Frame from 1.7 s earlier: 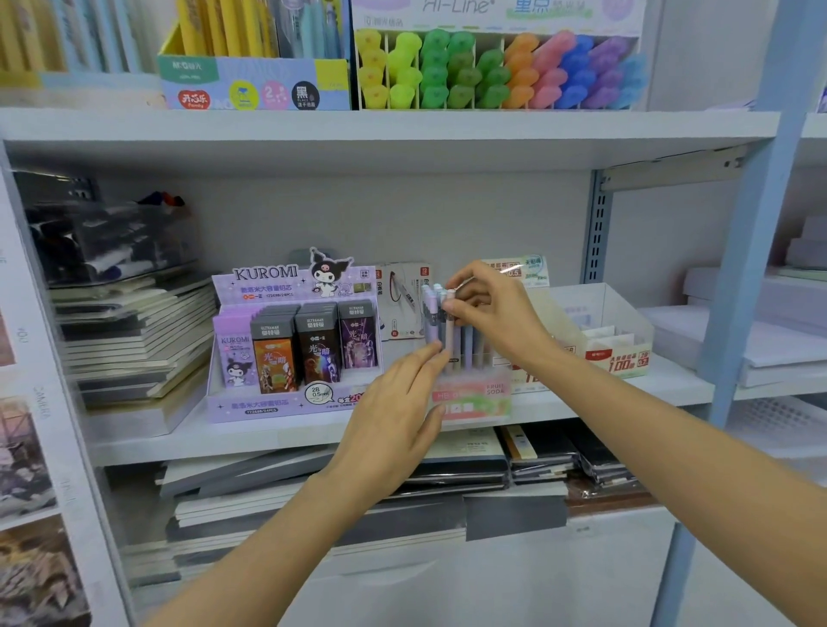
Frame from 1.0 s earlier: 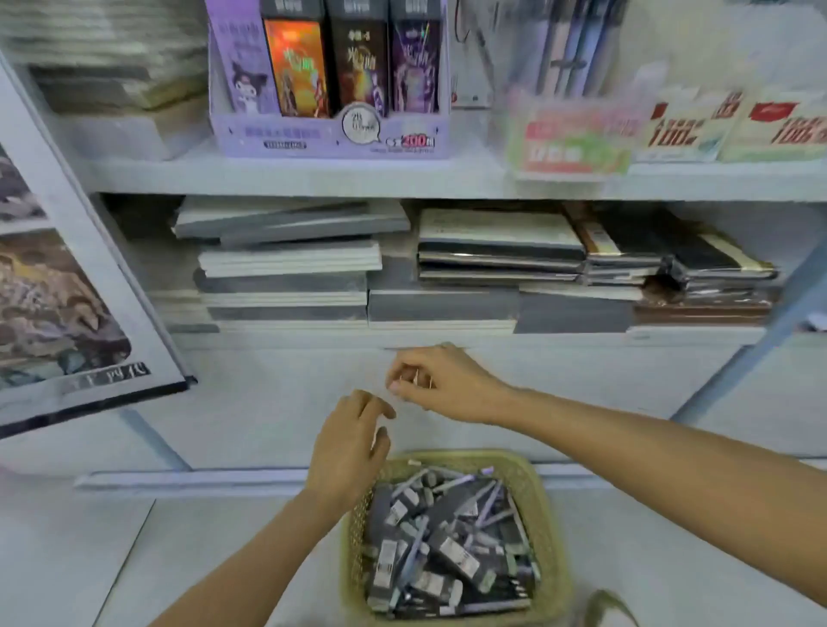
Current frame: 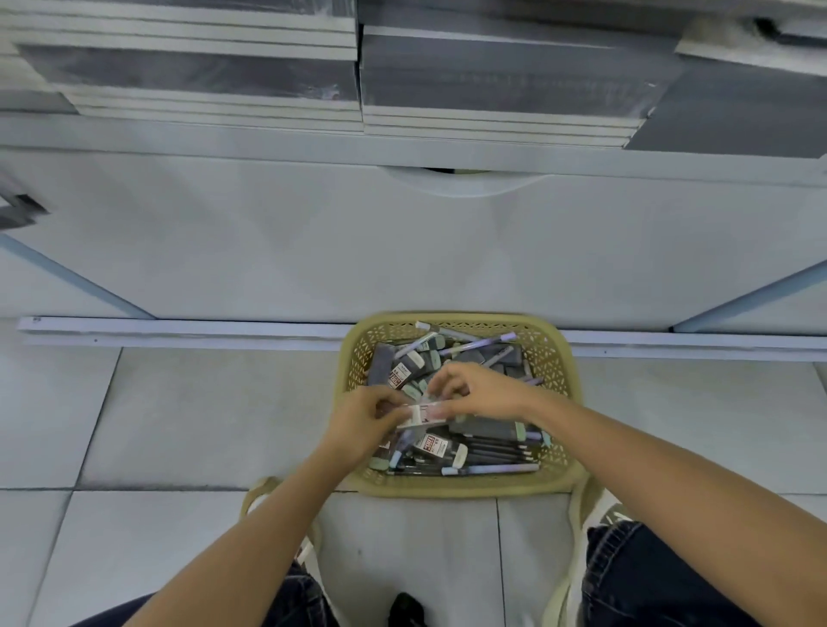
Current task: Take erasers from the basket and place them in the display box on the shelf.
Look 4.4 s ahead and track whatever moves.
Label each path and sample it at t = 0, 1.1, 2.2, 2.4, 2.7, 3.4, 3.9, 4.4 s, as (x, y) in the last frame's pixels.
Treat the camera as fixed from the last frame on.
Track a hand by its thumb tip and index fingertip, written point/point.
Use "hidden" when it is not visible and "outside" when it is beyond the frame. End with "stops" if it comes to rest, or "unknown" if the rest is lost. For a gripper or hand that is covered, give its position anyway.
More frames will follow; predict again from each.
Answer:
green-capped pencil lead case: (421, 415) (335, 385) (352, 393) (352, 388) (366, 352) hidden hidden hidden
green-capped pencil lead case: hidden (383, 427) (366, 397) (365, 397) (389, 349) (656, 194) hidden hidden
white-capped pencil lead case: hidden hidden (408, 430) (425, 408) (438, 339) (670, 171) hidden hidden
left hand: (408, 406)/(410, 404) (350, 393)/(349, 395) (380, 405)/(382, 402) (379, 401)/(383, 398) (412, 360)/(408, 354) (699, 215)/(597, 199) unknown
right hand: (430, 410)/(427, 395) (374, 416)/(377, 386) (416, 412)/(431, 409) (434, 385)/(442, 382) (450, 307)/(459, 305) (664, 63)/(654, 93) unknown

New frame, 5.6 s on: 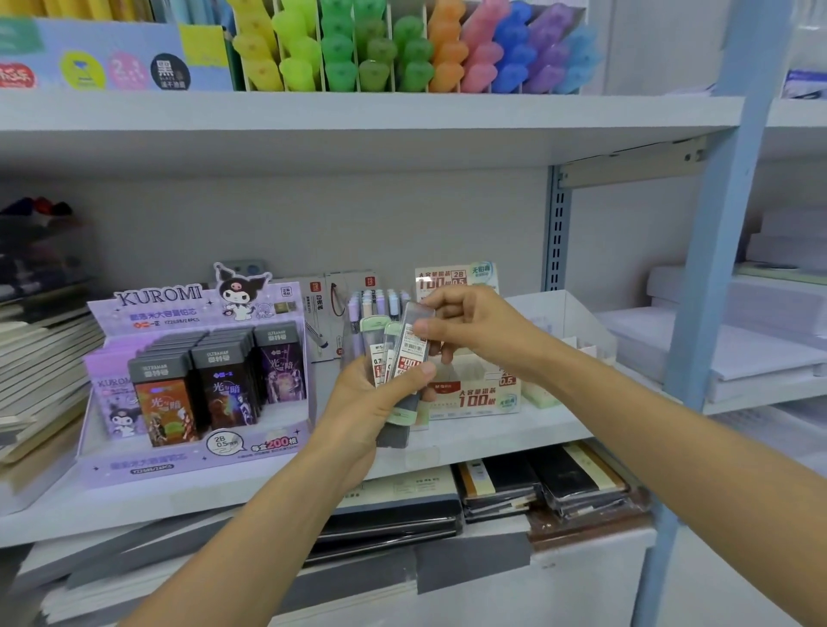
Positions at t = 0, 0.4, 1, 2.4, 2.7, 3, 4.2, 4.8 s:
green-capped pencil lead case: (376, 353) (355, 350) (363, 345) (494, 352) (480, 321) (505, 336) (524, 351) (519, 352)
green-capped pencil lead case: (411, 356) (435, 358) (453, 359) (512, 333) (560, 273) (547, 302) (545, 313) (536, 317)
green-capped pencil lead case: (393, 375) (382, 367) (383, 362) (519, 326) (579, 252) (554, 289) (547, 297) (540, 307)
left hand: (434, 368)/(422, 357) (412, 363)/(399, 350) (421, 350)/(417, 338) (499, 314)/(517, 330) (483, 314)/(498, 320) (506, 330)/(527, 330) (526, 337)/(541, 345) (524, 340)/(537, 346)
right hand: (413, 327)/(411, 323) (450, 344)/(437, 338) (440, 339)/(429, 328) (515, 306)/(496, 289) (578, 240)/(571, 219) (554, 279)/(549, 266) (543, 284)/(540, 266) (536, 294)/(533, 276)

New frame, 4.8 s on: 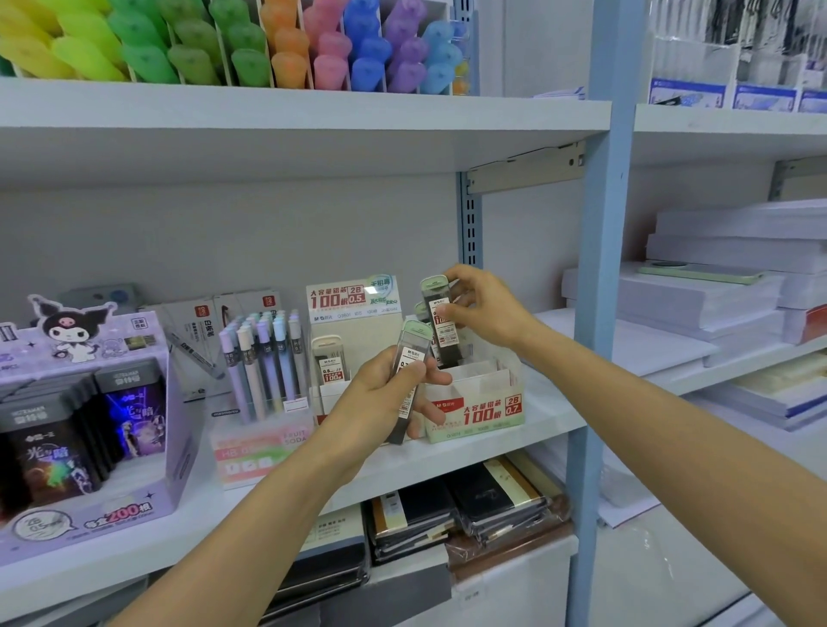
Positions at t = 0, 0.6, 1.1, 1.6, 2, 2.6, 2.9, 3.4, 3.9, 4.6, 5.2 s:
green-capped pencil lead case: (408, 375) (409, 372) (410, 371) (464, 307) (499, 283) (479, 349) (459, 385) hidden hidden hidden hidden
green-capped pencil lead case: (442, 321) (455, 321) (454, 338) (456, 350) (456, 350) (456, 350) (456, 350) hidden hidden hidden hidden
left hand: (418, 359)/(434, 365) (423, 361)/(438, 365) (422, 361)/(437, 362) (450, 352)/(437, 325) (467, 419)/(473, 366) (455, 437)/(465, 374) (331, 592)/(350, 566) outside outside outside outside
right hand: (438, 307)/(435, 288) (467, 295)/(444, 274) (460, 316)/(437, 293) (479, 272)/(470, 271) (509, 254)/(501, 252) (479, 318)/(472, 299) (375, 441)/(361, 439) outside outside outside outside

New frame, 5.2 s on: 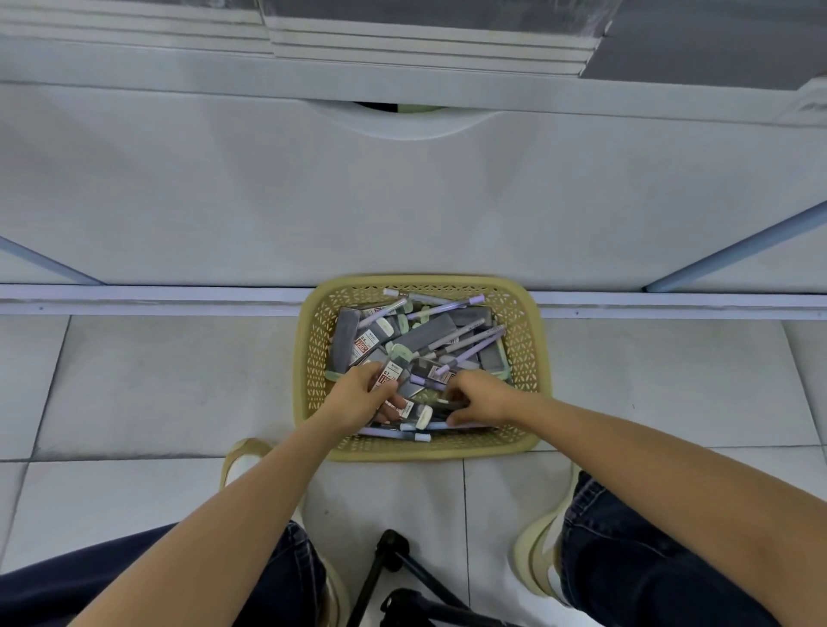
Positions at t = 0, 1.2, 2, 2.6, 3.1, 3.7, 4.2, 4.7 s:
white-capped pencil lead case: (390, 376) (396, 339) (409, 364) (397, 329) (396, 324) (441, 178) hidden hidden
green-capped pencil lead case: (455, 398) (438, 343) (475, 340) (475, 335) (444, 319) (516, 192) hidden hidden
green-capped pencil lead case: hidden hidden (416, 344) (416, 341) (415, 329) (481, 200) hidden hidden
left hand: (395, 380)/(401, 381) (410, 356)/(416, 343) (432, 373)/(430, 362) (427, 347)/(418, 344) (429, 341)/(425, 330) (497, 238)/(475, 205) unknown
right hand: (444, 420)/(448, 401) (432, 312)/(423, 303) (426, 327)/(426, 320) (435, 312)/(434, 316) (437, 307)/(437, 291) (534, 142)/(511, 149) unknown

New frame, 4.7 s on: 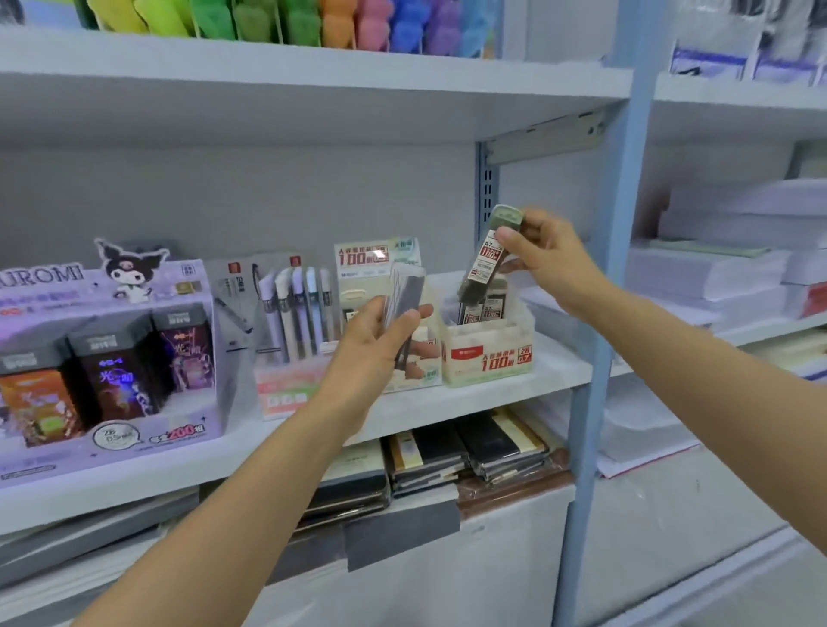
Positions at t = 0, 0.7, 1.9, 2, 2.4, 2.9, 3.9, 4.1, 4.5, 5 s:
white-capped pencil lead case: (404, 314) (417, 311) (403, 310) (400, 318) (368, 297) (387, 262) (382, 313) (385, 316) (385, 316) hidden
green-capped pencil lead case: (488, 256) (458, 275) (464, 304) stops
green-capped pencil lead case: (477, 268) (446, 286) (436, 303) stops
left hand: (414, 308)/(415, 290) (428, 303)/(434, 296) (416, 315)/(415, 310) (407, 310)/(400, 294) (350, 300)/(360, 302) (350, 350)/(354, 320) (349, 388)/(361, 330) (329, 418)/(343, 364) outside outside
right hand: (500, 234)/(490, 226) (459, 252)/(455, 247) (415, 279)/(396, 260) (416, 307)/(394, 287) (403, 306)/(390, 315) (403, 235)/(405, 223) (387, 288)/(380, 277) (366, 293)/(360, 282) outside outside

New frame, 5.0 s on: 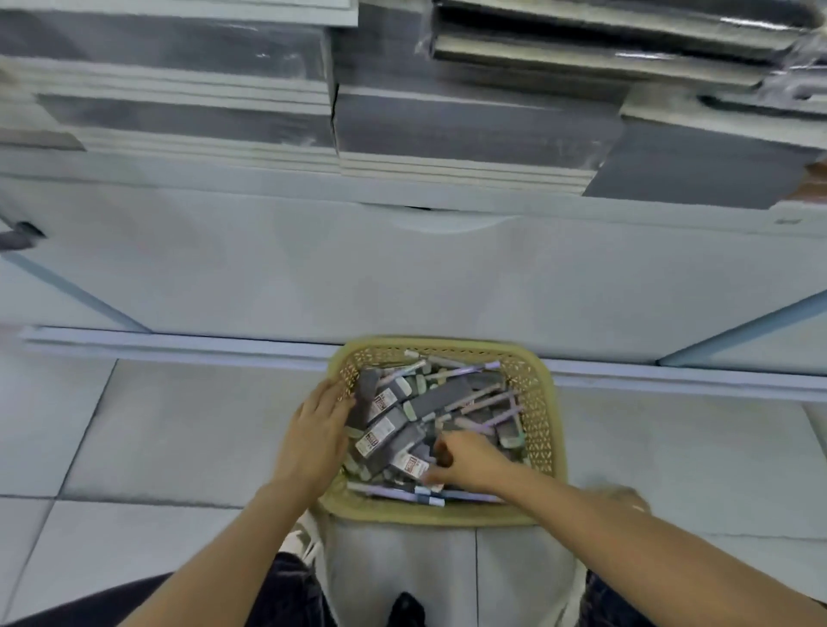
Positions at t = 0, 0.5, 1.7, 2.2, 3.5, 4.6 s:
white-capped pencil lead case: (413, 467) (393, 424) (315, 408) (335, 381) hidden hidden
green-capped pencil lead case: (380, 433) hidden (394, 423) (381, 371) hidden hidden
green-capped pencil lead case: hidden hidden (380, 444) (350, 392) hidden hidden
left hand: (344, 426)/(351, 392) (401, 435)/(398, 407) (330, 410)/(333, 417) (384, 375)/(383, 377) unknown
right hand: (424, 474)/(444, 460) (400, 411)/(400, 413) (387, 438)/(394, 440) (367, 399)/(366, 387) unknown

